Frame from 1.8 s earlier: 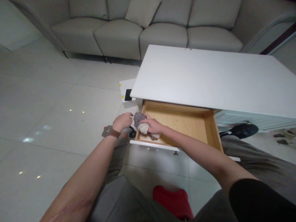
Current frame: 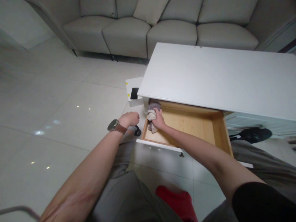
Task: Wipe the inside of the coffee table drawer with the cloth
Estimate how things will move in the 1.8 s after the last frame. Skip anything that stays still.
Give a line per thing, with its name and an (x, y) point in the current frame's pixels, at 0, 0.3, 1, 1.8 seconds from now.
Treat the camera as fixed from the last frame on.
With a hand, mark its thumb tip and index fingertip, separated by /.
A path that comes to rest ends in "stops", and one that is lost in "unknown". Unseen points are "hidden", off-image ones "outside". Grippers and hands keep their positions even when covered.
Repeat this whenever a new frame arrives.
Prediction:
beige and purple patterned cloth: (153, 114) (147, 131) (165, 137) (176, 139)
left hand: (137, 121)/(138, 120) (140, 120)/(141, 119) (142, 118)/(142, 117) (148, 129)/(144, 124)
right hand: (151, 119)/(151, 110) (152, 136)/(142, 131) (175, 142)/(165, 143) (186, 146)/(178, 145)

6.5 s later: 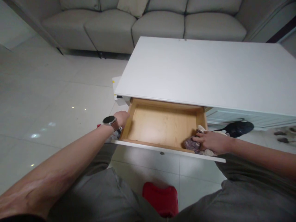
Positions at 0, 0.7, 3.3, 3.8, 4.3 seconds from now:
beige and purple patterned cloth: hidden (157, 117) (183, 117) (181, 131) (174, 116)

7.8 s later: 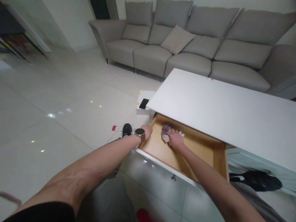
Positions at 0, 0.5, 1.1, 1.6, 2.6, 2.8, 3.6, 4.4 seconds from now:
beige and purple patterned cloth: (168, 133) (164, 127) (161, 134) (164, 129) (176, 133) (194, 141) (197, 151) (186, 133)
left hand: (149, 138)/(149, 134) (146, 143)/(147, 133) (146, 142)/(147, 134) (146, 142)/(147, 134) (145, 142)/(146, 134) stops
right hand: (170, 140)/(165, 132) (163, 126)/(163, 121) (161, 137)/(159, 131) (166, 134)/(163, 127) (178, 137)/(173, 132) (198, 145)/(192, 140) (199, 162)/(196, 150) (185, 136)/(189, 130)

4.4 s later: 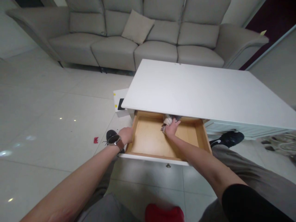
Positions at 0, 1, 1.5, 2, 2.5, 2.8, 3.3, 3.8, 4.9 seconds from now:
beige and purple patterned cloth: (169, 121) (193, 131) (196, 133) (199, 152) (180, 156) (146, 151) (156, 152) (200, 157) (138, 123)
right hand: (169, 125)/(172, 118) (191, 134)/(190, 133) (196, 139)/(194, 139) (206, 153)/(203, 152) (181, 158)/(174, 155) (148, 154)/(143, 150) (160, 157)/(154, 151) (208, 161)/(203, 156) (137, 124)/(136, 120)

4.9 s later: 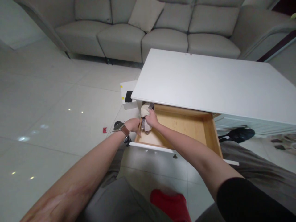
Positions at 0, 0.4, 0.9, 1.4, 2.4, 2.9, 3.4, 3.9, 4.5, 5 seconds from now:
beige and purple patterned cloth: (146, 115) (141, 133) (174, 140) (200, 139) (162, 120) (215, 139) (226, 148) (218, 124) (207, 127) (204, 118)
left hand: (139, 135)/(138, 129) (127, 132)/(129, 129) (135, 128)/(134, 129) (140, 132)/(137, 130) (139, 133)/(140, 128) (179, 133)/(177, 126) (226, 136)/(219, 122) (209, 115)/(204, 112) (206, 114)/(204, 111) (209, 123)/(197, 107)
right hand: (145, 116)/(144, 111) (150, 141)/(141, 142) (186, 148)/(181, 151) (212, 145)/(203, 141) (164, 130)/(159, 125) (223, 132)/(219, 130) (230, 132)/(215, 135) (246, 113)/(216, 114) (225, 125)/(223, 116) (217, 118)/(219, 109)

